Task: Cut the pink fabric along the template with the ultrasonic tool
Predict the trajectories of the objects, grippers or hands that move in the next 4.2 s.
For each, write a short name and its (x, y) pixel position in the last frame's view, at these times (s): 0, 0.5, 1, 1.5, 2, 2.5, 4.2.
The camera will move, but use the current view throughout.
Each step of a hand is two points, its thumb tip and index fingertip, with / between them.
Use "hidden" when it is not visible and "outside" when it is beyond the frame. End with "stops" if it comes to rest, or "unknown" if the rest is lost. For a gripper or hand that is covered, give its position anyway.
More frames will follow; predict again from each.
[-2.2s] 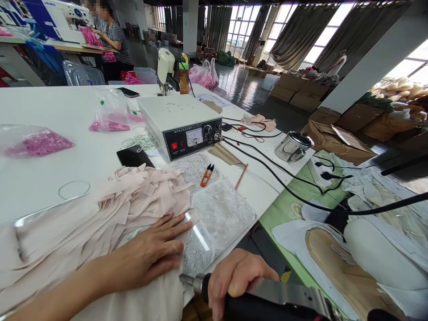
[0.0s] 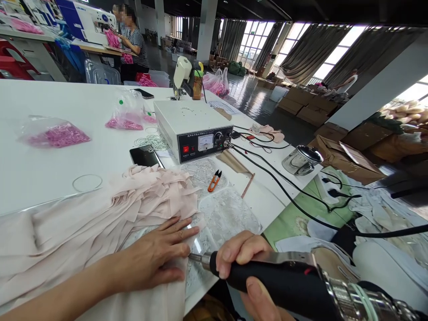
black handheld ultrasonic cutter: (281, 284) (276, 266) (282, 255) (272, 253) (281, 247) (284, 249) (254, 288)
pale pink fabric piece: (147, 301) (151, 295) (149, 297) (149, 296) (151, 296) (152, 294) outside
left hand: (183, 277)/(183, 262) (182, 275)/(183, 262) (183, 275)/(181, 264) (183, 276)/(180, 263) (182, 274)/(181, 263) (181, 274)/(181, 263) (165, 285)/(150, 299)
right hand: (251, 284)/(242, 266) (252, 263)/(245, 246) (260, 250)/(251, 237) (252, 250)/(245, 238) (262, 239)/(253, 227) (263, 240)/(253, 228) (192, 296)/(189, 242)

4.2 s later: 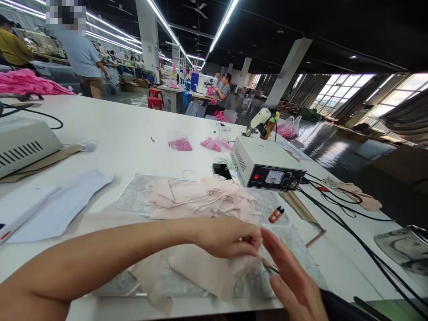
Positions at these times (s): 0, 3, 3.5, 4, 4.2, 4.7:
white paper template: (62, 205) (110, 194) (73, 206) stops
pale pink fabric piece: (194, 266) (126, 239) (140, 263) (121, 236) (116, 206) (128, 204)
left hand: (253, 255)/(249, 253) (133, 180)/(128, 185) (131, 266)/(152, 237) (84, 210)/(97, 223) (99, 193)/(96, 203) (106, 199)/(118, 191)

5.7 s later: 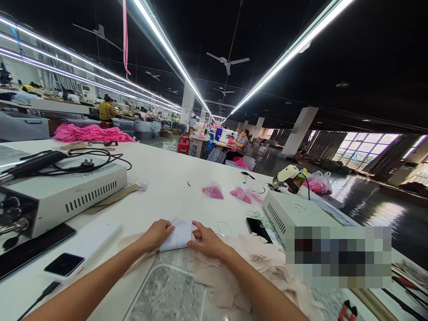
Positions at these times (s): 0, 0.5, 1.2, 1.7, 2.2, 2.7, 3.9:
white paper template: (177, 235) (177, 242) (172, 271) stops
pale pink fabric piece: (137, 250) (137, 257) (159, 245) (159, 245) (159, 245) (159, 245) (164, 251)
left hand: (177, 228)/(172, 231) (174, 251)/(169, 257) (174, 261)/(183, 252) (182, 237)/(186, 232) (190, 234)/(189, 231) (191, 233)/(187, 232) (193, 234)/(185, 236)
right hand: (191, 245)/(189, 222) (193, 254)/(186, 228) (216, 243)/(205, 233) (247, 267)/(234, 253) (250, 267)/(240, 257) (250, 268)/(238, 258) (192, 228)/(194, 228)

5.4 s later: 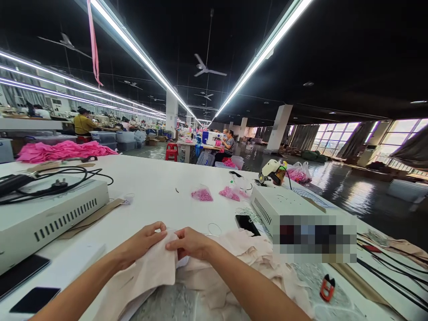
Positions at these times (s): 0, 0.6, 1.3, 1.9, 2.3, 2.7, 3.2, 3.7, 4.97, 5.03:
white paper template: (137, 301) (145, 292) (145, 291) (146, 274) (145, 309) (153, 246) (169, 237) (184, 232) stops
pale pink fabric piece: (144, 275) (125, 275) (144, 276) (115, 319) outside (136, 273) (151, 262) (171, 251) stops
pale pink fabric piece: hidden hidden hidden hidden hidden hidden hidden hidden (218, 269) (220, 278)
left hand: (170, 229)/(162, 237) (138, 255)/(130, 263) (136, 277)/(129, 278) (101, 300)/(127, 286) outside (123, 258)/(125, 260) (149, 246)/(156, 236) (162, 262)/(175, 248) (226, 256)/(228, 259) (221, 259)/(225, 265)
right hand: (162, 249)/(166, 245) (164, 235)/(166, 235) (172, 257)/(165, 231) (180, 268)/(184, 279) (185, 304)/(189, 318) (178, 253)/(178, 244) (182, 241)/(183, 228) (220, 241)/(215, 230) (263, 262)/(254, 260) (273, 278)/(261, 275)

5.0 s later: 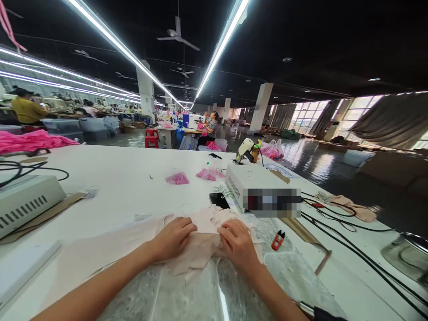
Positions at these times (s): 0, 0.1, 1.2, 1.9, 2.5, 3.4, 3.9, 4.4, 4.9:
black handheld ultrasonic cutter: (331, 317) (331, 317) (331, 317) (331, 317) (331, 317) (331, 317) outside (347, 285) (333, 279)
pale pink fabric piece: (181, 245) (182, 253) (208, 290) (219, 290) (221, 291) (220, 291) (219, 293) (219, 292) (216, 296)
right hand: (222, 231)/(214, 232) (228, 243)/(218, 243) (273, 312)/(260, 297) (274, 317)/(263, 298) outside/(264, 298) outside outside/(368, 314) (361, 308)/(334, 284) (335, 296)/(319, 284)

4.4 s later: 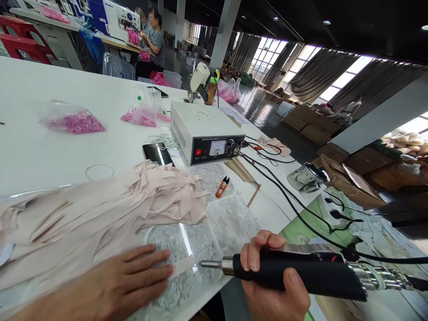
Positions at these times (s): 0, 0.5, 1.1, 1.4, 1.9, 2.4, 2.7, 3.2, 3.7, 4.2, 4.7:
black handheld ultrasonic cutter: (298, 272) (285, 272) (282, 274) (279, 271) (273, 273) (256, 277) (258, 280) (261, 295) (281, 298) (294, 293) (300, 274)
pale pink fabric piece: (137, 287) (136, 288) (135, 289) (137, 287) (133, 288) (130, 293) (131, 294) (130, 295) (129, 295) (131, 291) (119, 302)
left hand: (140, 293)/(174, 292) (137, 295)/(171, 293) (138, 294)/(172, 293) (139, 294)/(172, 291) (140, 296)/(171, 290) (142, 296)/(171, 292) (141, 296)/(170, 293) (142, 296)/(170, 293) (142, 296)/(168, 294) (146, 288)/(172, 283) (163, 275)/(184, 264)
right hand: (294, 269)/(271, 246) (274, 269)/(258, 254) (266, 267)/(253, 257) (264, 263)/(252, 253) (257, 263)/(245, 253) (241, 271)/(230, 259) (244, 272)/(232, 260) (247, 287)/(233, 273) (262, 280)/(247, 265) (260, 271)/(251, 257) (261, 254)/(255, 242)

